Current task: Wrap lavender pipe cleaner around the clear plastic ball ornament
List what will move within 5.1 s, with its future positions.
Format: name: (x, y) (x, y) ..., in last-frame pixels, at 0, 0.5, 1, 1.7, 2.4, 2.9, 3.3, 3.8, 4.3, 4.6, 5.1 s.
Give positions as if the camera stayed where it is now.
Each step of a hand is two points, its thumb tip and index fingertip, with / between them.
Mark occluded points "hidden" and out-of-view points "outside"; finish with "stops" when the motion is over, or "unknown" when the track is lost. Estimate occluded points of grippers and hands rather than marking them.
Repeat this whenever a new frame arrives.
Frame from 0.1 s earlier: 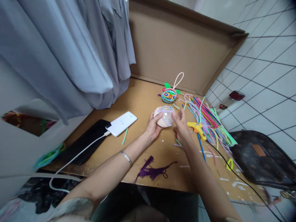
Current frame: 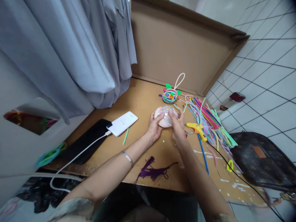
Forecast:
clear plastic ball ornament with pipe cleaner wrapping: (165, 117) (166, 118) (171, 118) (172, 119) (169, 118) (166, 113) (168, 116) (170, 120) (172, 122) stops
left hand: (165, 113)/(160, 110) (167, 115)/(160, 112) (168, 115)/(164, 113) (168, 115)/(165, 114) (166, 113)/(162, 113) (157, 109)/(160, 111) (161, 111)/(162, 111) (167, 118)/(162, 115) (169, 122)/(163, 117) stops
right hand: (169, 111)/(177, 108) (168, 110)/(173, 112) (172, 110)/(178, 113) (173, 112)/(181, 112) (180, 111)/(175, 111) unknown

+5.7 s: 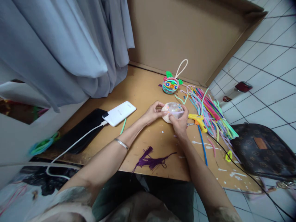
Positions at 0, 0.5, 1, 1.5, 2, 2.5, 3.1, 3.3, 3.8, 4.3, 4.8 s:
clear plastic ball ornament with pipe cleaner wrapping: (173, 112) (173, 112) (172, 113) (172, 112) (171, 112) (167, 110) (165, 109) (166, 109) (165, 109) (167, 110) (171, 110)
left hand: (169, 113)/(164, 108) (168, 113)/(164, 108) (167, 113)/(164, 107) (167, 114)/(164, 106) (166, 113)/(168, 106) (160, 111)/(163, 106) (157, 110)/(160, 104) (158, 110)/(160, 104) (159, 108)/(160, 101) (160, 109)/(162, 103) (165, 113)/(165, 106)

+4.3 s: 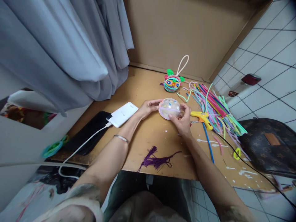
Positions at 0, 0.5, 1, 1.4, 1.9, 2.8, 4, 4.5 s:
left hand: (162, 108)/(164, 102) (167, 112)/(167, 105) (167, 112)/(167, 105) (169, 112)/(167, 104) (171, 113)/(167, 104) (170, 113)/(168, 104) stops
right hand: (170, 115)/(179, 105) (168, 112)/(184, 102) (169, 112)/(183, 102) (168, 112)/(183, 101) (169, 112)/(183, 100) (170, 112)/(184, 101) (168, 112)/(183, 101) (168, 112)/(182, 100)

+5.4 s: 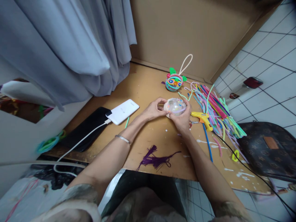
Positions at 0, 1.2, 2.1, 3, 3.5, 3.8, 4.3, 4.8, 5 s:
clear plastic ball ornament with pipe cleaner wrapping: (175, 107) (169, 106) (170, 105) (170, 104) (171, 105) (171, 105) (172, 106) (173, 107) (174, 107)
left hand: (169, 114)/(167, 104) (160, 107)/(161, 100) (163, 102)/(160, 103) (161, 108)/(164, 103) unknown
right hand: (168, 111)/(182, 100) (177, 113)/(179, 101) (173, 112)/(178, 102) (174, 115)/(176, 103) (176, 115)/(179, 103) (176, 115)/(179, 104) (177, 114)/(180, 105) (175, 112)/(183, 103) (173, 113)/(183, 103)

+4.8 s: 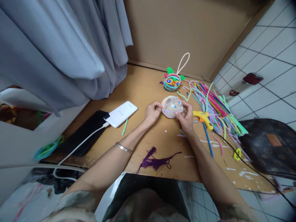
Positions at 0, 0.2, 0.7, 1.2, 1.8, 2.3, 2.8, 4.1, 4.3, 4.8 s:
left hand: (161, 109)/(162, 108) (162, 111)/(162, 106) (165, 111)/(165, 104) (165, 111)/(165, 105) (164, 111)/(165, 103) (164, 109)/(165, 103) (161, 106)/(163, 101) (170, 116)/(162, 99) stops
right hand: (174, 113)/(181, 102) (172, 113)/(181, 102) (172, 113)/(181, 102) (172, 113)/(180, 102) (171, 112)/(181, 102) (170, 115)/(179, 101) (170, 113)/(180, 100) (179, 110)/(180, 102) (180, 110)/(180, 102) (178, 110)/(180, 102)

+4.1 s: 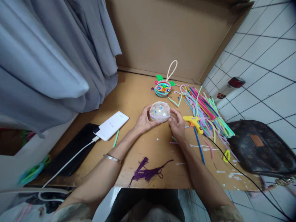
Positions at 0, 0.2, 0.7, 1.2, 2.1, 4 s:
left hand: (161, 123)/(153, 106) (162, 123)/(153, 105) (162, 123)/(155, 106) (162, 126)/(158, 103) unknown

